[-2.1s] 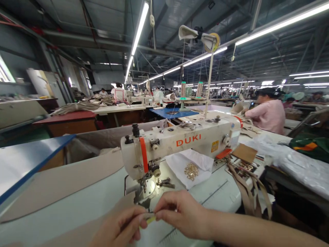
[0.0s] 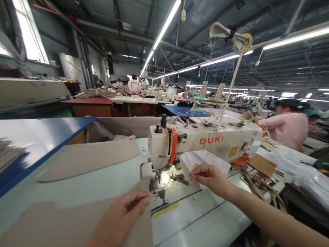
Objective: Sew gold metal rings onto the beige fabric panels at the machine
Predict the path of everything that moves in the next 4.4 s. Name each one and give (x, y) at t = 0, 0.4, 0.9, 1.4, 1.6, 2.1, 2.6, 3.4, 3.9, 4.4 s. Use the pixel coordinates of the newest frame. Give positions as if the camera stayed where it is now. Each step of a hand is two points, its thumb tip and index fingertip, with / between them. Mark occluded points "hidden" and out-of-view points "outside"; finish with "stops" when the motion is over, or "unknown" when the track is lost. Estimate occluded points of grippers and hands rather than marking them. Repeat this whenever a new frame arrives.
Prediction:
beige fabric panel: (85, 223) (85, 223) (85, 223) (85, 223) (85, 223) (85, 223) (85, 223) (85, 223) (85, 223) outside
gold metal ring: (191, 177) (152, 196) (147, 199) (147, 199) (148, 197) (144, 207) (146, 202) (147, 200) stops
small beige fabric tab: (149, 194) (148, 199) (144, 201) (142, 202) (143, 200) (143, 207) (144, 202) (146, 201) (149, 199) (153, 199)
left hand: (148, 200)/(149, 203) (146, 203)/(145, 211) (145, 203)/(144, 211) (146, 192)/(144, 200) (149, 197)/(146, 199) (140, 212)/(140, 210) (144, 205)/(138, 208) (146, 203)/(142, 204) (144, 201)/(144, 204) (138, 203)/(143, 186)
right hand: (192, 178)/(189, 179) (151, 199)/(151, 196) (150, 202)/(146, 206) (146, 201)/(151, 199) (148, 197)/(150, 198) (144, 214)/(147, 204) (151, 203)/(149, 207) (150, 203)/(149, 202) (152, 201)/(149, 206) (159, 200)/(157, 204)

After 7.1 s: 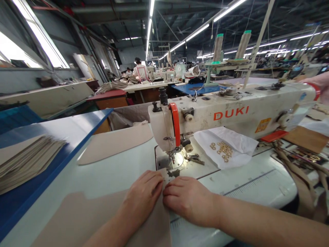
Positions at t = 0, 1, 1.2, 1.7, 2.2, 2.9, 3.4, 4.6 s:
beige fabric panel: (100, 218) (96, 228) (96, 228) (125, 196) (128, 189) (125, 193) (123, 199) (125, 194)
left hand: (163, 181)/(165, 185) (160, 182)/(166, 184) (160, 182)/(166, 183) (172, 164)/(175, 167) (172, 160)/(175, 163) (170, 161)/(174, 163) (171, 166)/(174, 162) (170, 166)/(175, 165)
right hand: (166, 209)/(169, 207) (167, 198)/(166, 195) (168, 197)/(167, 193) (177, 178)/(176, 175) (177, 173)/(176, 172) (177, 175)/(176, 173) (177, 182)/(178, 180) (177, 177)/(176, 179)

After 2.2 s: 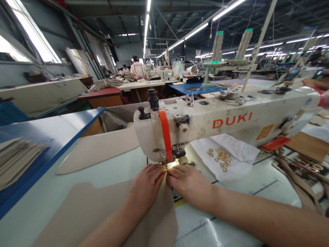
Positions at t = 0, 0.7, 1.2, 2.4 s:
beige fabric panel: (111, 209) (107, 215) (103, 223) (107, 215)
left hand: (165, 171)/(168, 174) (163, 172)/(167, 174) (164, 179)/(168, 173) (162, 177)/(169, 175)
right hand: (170, 185)/(169, 184) (171, 188)/(170, 185) (170, 196)/(172, 194) (170, 191)/(170, 192)

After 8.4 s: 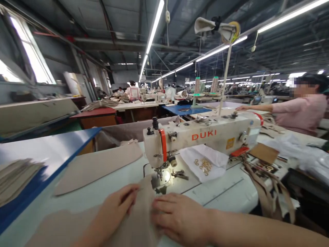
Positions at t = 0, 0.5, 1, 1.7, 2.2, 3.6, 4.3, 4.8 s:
beige fabric panel: (126, 226) (86, 239) stops
gold metal ring: hidden hidden hidden hidden (174, 183) (148, 197) (147, 198) (145, 200)
small beige fabric tab: (138, 187) (146, 183) (145, 184) (145, 184) (151, 195) (146, 198) (144, 201) (147, 201)
left hand: (136, 196)/(139, 197) (144, 188)/(146, 189) (142, 190)/(145, 189) (141, 189)/(145, 190) (148, 201)/(154, 201) (146, 199)/(145, 202) (148, 199)/(147, 200) (144, 202)/(142, 205)
right hand: (160, 235)/(152, 221) (197, 164)/(196, 166) (197, 163)/(197, 166) (195, 165)/(196, 166) (176, 184)/(174, 186) (148, 197)/(150, 196) (146, 197)/(151, 197) (149, 202)/(150, 203)

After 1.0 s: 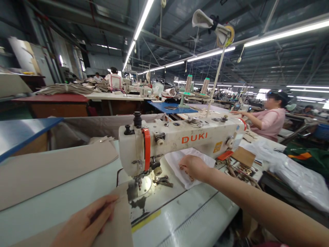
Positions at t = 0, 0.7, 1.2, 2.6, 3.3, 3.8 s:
gold metal ring: hidden hidden (156, 196) (119, 218) (118, 219) (115, 223)
small beige fabric tab: (118, 197) (117, 197) (124, 214) (116, 220) (112, 225) (117, 223)
left hand: (112, 205)/(117, 202) (111, 205)/(116, 205) (119, 223)/(127, 221) (117, 221)/(115, 225) (120, 221)/(117, 222) (113, 226)/(110, 230)
right hand: (183, 167)/(183, 171) (181, 170)/(181, 170) (159, 198)/(156, 200) (120, 219)/(122, 216) (116, 220)/(123, 217) (120, 225)/(122, 226)

